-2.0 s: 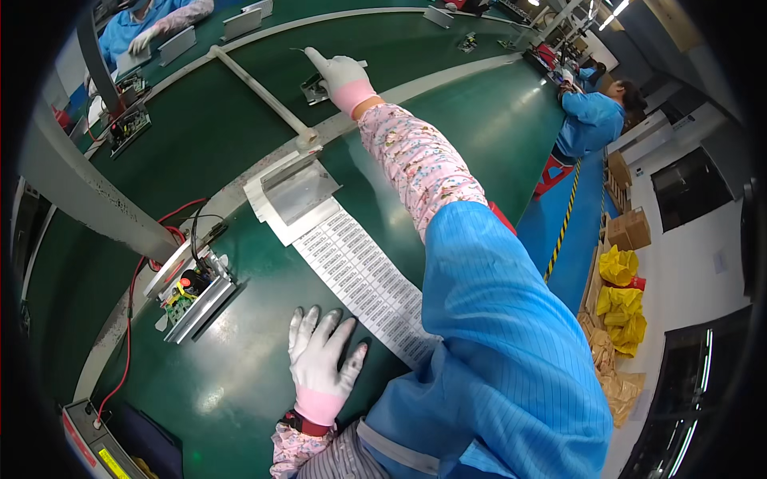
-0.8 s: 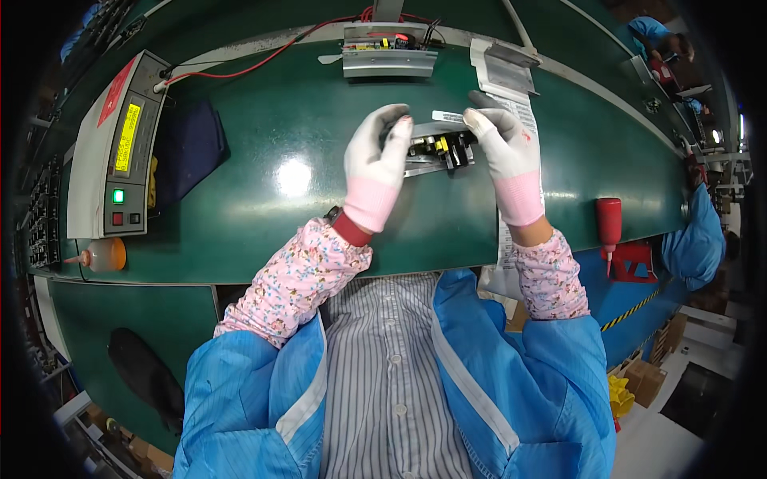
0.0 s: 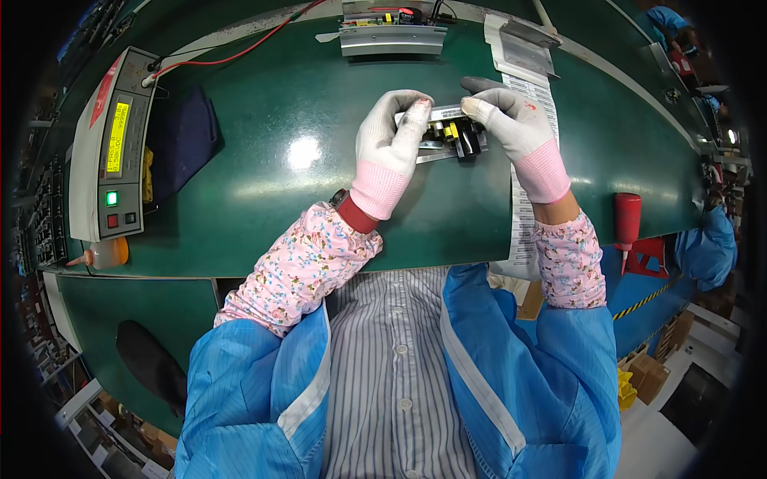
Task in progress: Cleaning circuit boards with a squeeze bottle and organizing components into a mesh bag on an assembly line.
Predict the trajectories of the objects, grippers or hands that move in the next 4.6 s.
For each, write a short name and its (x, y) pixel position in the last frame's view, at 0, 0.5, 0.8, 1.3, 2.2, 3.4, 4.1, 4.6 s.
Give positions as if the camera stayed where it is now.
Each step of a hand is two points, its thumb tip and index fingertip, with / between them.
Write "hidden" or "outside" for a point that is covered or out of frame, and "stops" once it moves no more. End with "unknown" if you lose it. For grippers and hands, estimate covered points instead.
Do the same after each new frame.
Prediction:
circuit board in aluminium bracket: (443, 134) (450, 133) (428, 130) (435, 126) (427, 98) (443, 104) (446, 107) (436, 93)
red squeeze bottle: (627, 218) (627, 218) (627, 218) (627, 218) (621, 205) (550, 176) (580, 163) (577, 188)
small white barcode label: (447, 113) (458, 111) (430, 110) (442, 101) hidden hidden hidden hidden
left hand: (425, 109)/(426, 106) (435, 116)/(427, 108) (413, 115)/(406, 103) (399, 103)/(388, 76) (421, 140)/(424, 103) (447, 150)/(446, 124) (454, 155)/(443, 113) (435, 126)/(446, 108)
right hand: (466, 102)/(466, 107) (495, 112)/(500, 86) (461, 145)/(463, 103) (454, 134)/(464, 100) (603, 212)/(626, 211) (499, 194)/(576, 143) (590, 179)/(605, 127) (549, 191)/(596, 155)

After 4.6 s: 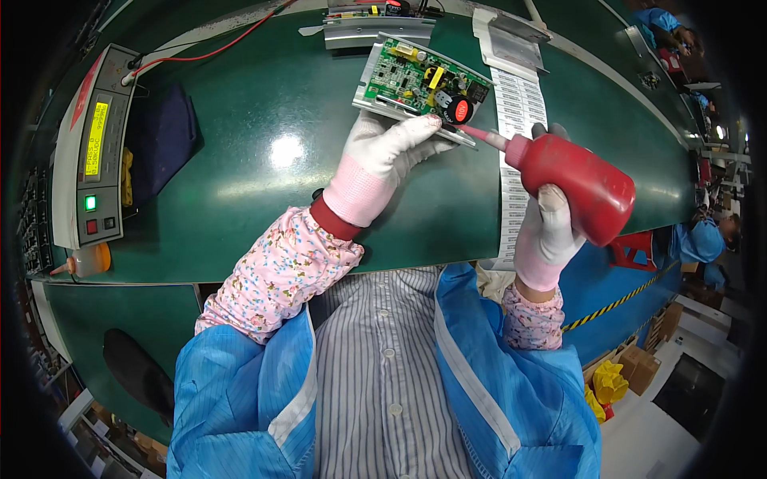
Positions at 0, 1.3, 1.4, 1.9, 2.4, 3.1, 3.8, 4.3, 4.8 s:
circuit board in aluminium bracket: (424, 86) (425, 84) (415, 87) (420, 122) (419, 121) (422, 137) (421, 164) (422, 169) (432, 146)
red squeeze bottle: (573, 184) (573, 173) (571, 164) (628, 207) (623, 196) (633, 176) (604, 157) (609, 152) (618, 216)
left hand: (423, 121)/(434, 102) (410, 122)/(419, 88) (401, 125)/(418, 91) (437, 188)/(417, 65) (425, 190)/(429, 108) (397, 121)/(451, 103) (411, 106)/(452, 129) (410, 118)/(444, 142) (425, 119)/(432, 119)
right hand: (543, 187)/(589, 150) (563, 183)/(570, 145) (585, 179)/(565, 136) (604, 209)/(631, 162) (582, 191)/(631, 162) (617, 171)/(621, 146) (584, 165)/(594, 126) (593, 152)/(598, 132) (609, 212)/(618, 210)

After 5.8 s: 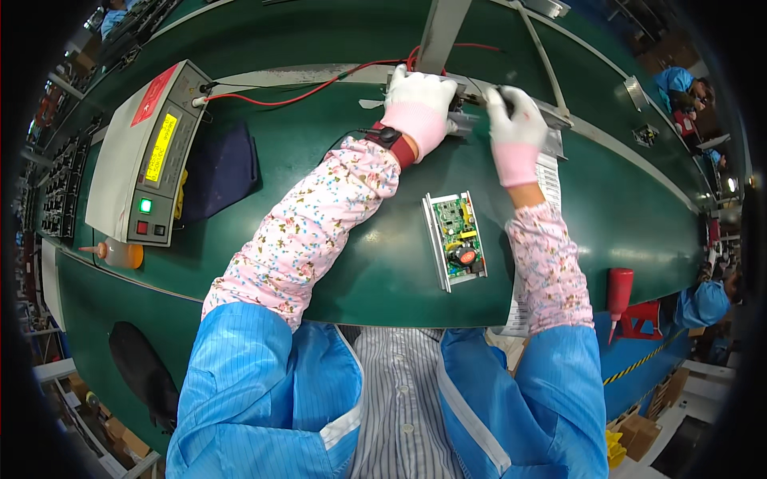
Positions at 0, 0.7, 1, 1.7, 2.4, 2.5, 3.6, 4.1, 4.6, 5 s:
circuit board in aluminium bracket: (455, 239) (455, 239) (458, 240) (449, 190) (448, 190) (448, 187) (431, 106) stops
circuit board in aluminium bracket: (434, 110) (340, 46) (294, 53) stops
black test lead with clip: (489, 93) (502, 151) (497, 148) (502, 181) (489, 179) (492, 174) (478, 94) stops
left hand: (438, 119)/(438, 93) (366, 59)/(369, 36) (435, 244)/(448, 223) (449, 218)/(449, 209) (443, 215)/(445, 205) (443, 205)/(444, 195) (152, 202)/(124, 199) (284, 175)/(268, 147) (515, 311)/(527, 289) (512, 303)/(519, 288)
right hand: (487, 95)/(497, 95) (485, 154)/(486, 153) (484, 149)/(488, 153) (489, 184)/(494, 193) (482, 188)/(491, 195) (489, 184)/(491, 186) (496, 191)/(495, 177) (567, 266)/(576, 252) (539, 329)/(550, 309) (540, 337)/(543, 327)

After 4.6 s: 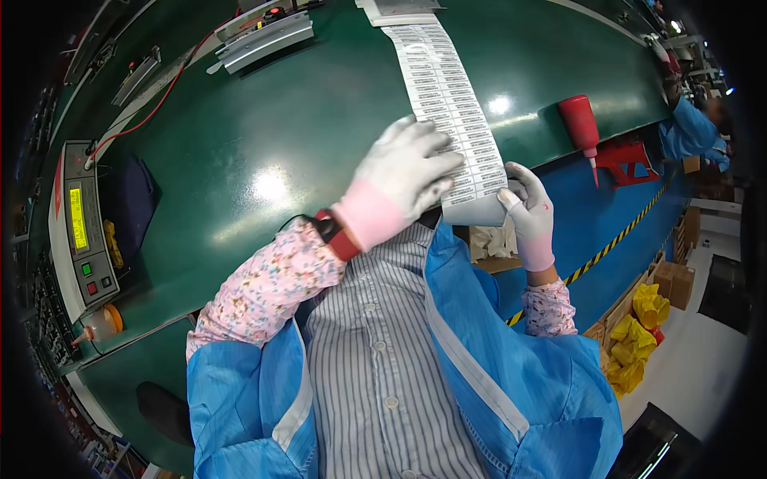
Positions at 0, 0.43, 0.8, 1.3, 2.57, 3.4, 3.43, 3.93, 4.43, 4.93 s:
small white barcode label: hidden (492, 185) (511, 123) (471, 14) hidden hidden hidden hidden hidden (469, 2)
left hand: (451, 178)/(455, 149) (451, 173)/(453, 155) (453, 170)/(453, 153) (454, 162)/(452, 145) (484, 126)/(474, 122) (474, 124)/(467, 127) (474, 124)/(466, 127) (481, 125)/(479, 125) (474, 143)/(470, 136) (453, 150)/(450, 131)
right hand: (503, 191)/(507, 166) (510, 201)/(508, 188) (521, 140)/(520, 128) (477, 32)/(480, 23) (469, 32)/(491, 7) unknown

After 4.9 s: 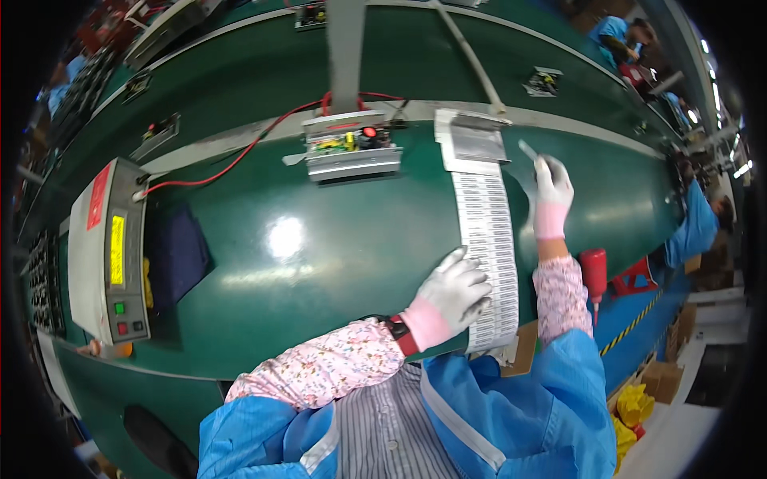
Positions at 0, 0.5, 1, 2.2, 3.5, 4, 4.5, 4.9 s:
circuit board in aluminium bracket: (543, 81) (530, 83) (541, 75) (397, 269) (394, 268) (419, 244) (404, 239) (405, 246)
red squeeze bottle: (593, 274) (593, 274) (593, 274) (593, 274) (593, 274) (593, 274) (593, 268) (617, 247)
small white barcode label: (527, 150) (529, 50) (556, 49) (405, 236) (407, 237) hidden hidden hidden
left hand: (489, 305)/(490, 287) (482, 306)/(486, 290) (484, 303)/(488, 286) (379, 237)/(380, 226) (391, 243)/(382, 230) (396, 242)/(376, 210) (397, 267)/(401, 237) (410, 271)/(401, 237)
right hand: (538, 161)/(537, 156) (535, 82)/(534, 57) (553, 83)/(555, 54) (427, 227)/(425, 227) (444, 251)/(436, 223) (448, 232)/(446, 201) (577, 255)/(608, 233) (603, 247)/(597, 233)

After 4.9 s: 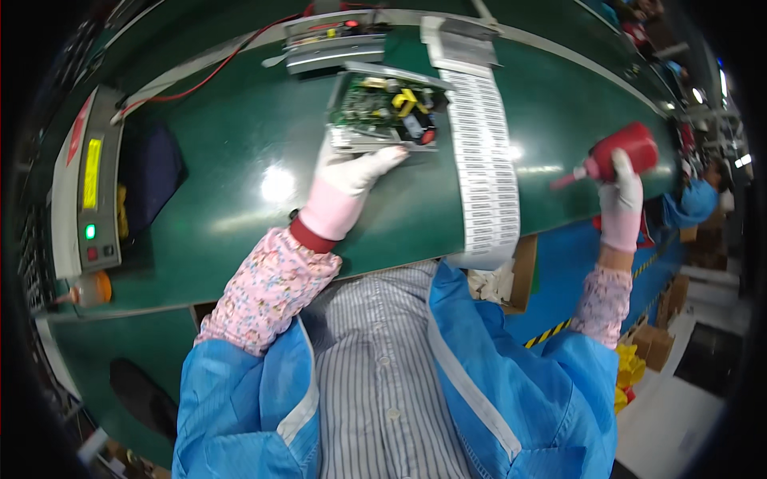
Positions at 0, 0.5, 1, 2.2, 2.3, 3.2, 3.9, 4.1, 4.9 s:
circuit board in aluminium bracket: (386, 111) (393, 113) (397, 115) (386, 110) (385, 109) (381, 137) (386, 135) (384, 133) (376, 164)
red squeeze bottle: (621, 153) (502, 152) (503, 153) (529, 167) (529, 167) (597, 178) (576, 178) (568, 187) (559, 131)
right hand: (605, 153)/(597, 145) (461, 173)/(518, 108) (457, 172)/(517, 113) (494, 176)/(538, 135) (495, 177)/(538, 136) (592, 181)/(594, 139) (537, 174)/(586, 140) (519, 177)/(582, 149) (548, 144)/(550, 106)

